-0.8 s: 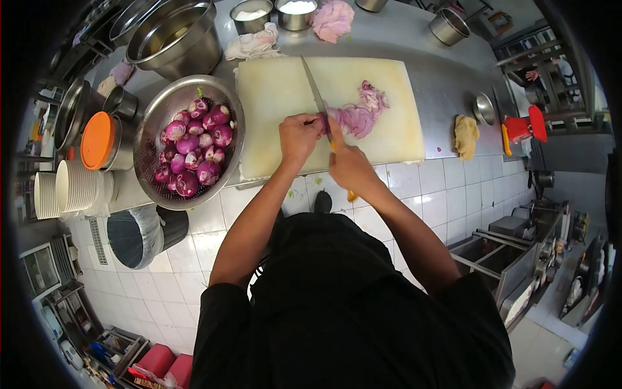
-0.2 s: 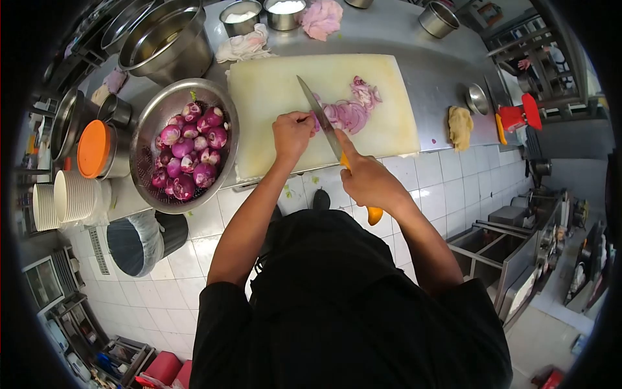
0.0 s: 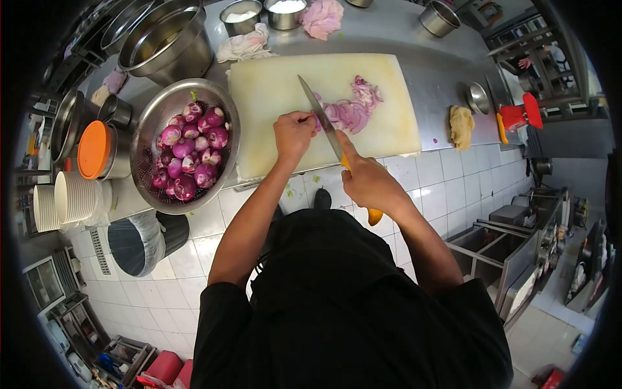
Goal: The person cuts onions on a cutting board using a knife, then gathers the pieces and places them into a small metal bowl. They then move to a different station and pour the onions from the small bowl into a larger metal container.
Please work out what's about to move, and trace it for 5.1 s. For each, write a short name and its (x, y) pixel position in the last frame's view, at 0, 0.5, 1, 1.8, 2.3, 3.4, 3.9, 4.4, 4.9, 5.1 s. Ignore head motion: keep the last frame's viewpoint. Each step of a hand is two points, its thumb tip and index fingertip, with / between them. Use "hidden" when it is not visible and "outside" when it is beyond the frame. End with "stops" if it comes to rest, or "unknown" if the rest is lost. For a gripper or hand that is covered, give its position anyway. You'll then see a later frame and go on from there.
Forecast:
knife with orange handle: (332, 138) (322, 102) (319, 135) (332, 125) (331, 125) (342, 119) (342, 115) (321, 121) (310, 119) (313, 117)
peeled red onion: (171, 134) (171, 134) (171, 134) (171, 134) (171, 134) (165, 124) (305, 116) stops
left hand: (312, 117)/(314, 119) (315, 116)/(315, 118) (210, 243)/(218, 245) (240, 320)/(246, 322) (236, 313)/(238, 314) (169, 126)/(163, 114) (306, 114)/(299, 106) (299, 119)/(295, 113) (303, 125)/(297, 113) (311, 128)/(299, 111)
right hand: (348, 172)/(344, 131) (330, 125)/(327, 93) (332, 168)/(329, 130) (344, 154)/(341, 118) (343, 151)/(338, 116) (348, 140)/(355, 128) (347, 134)/(354, 120) (335, 146)/(341, 132) (323, 143)/(327, 133) (325, 142)/(329, 133)

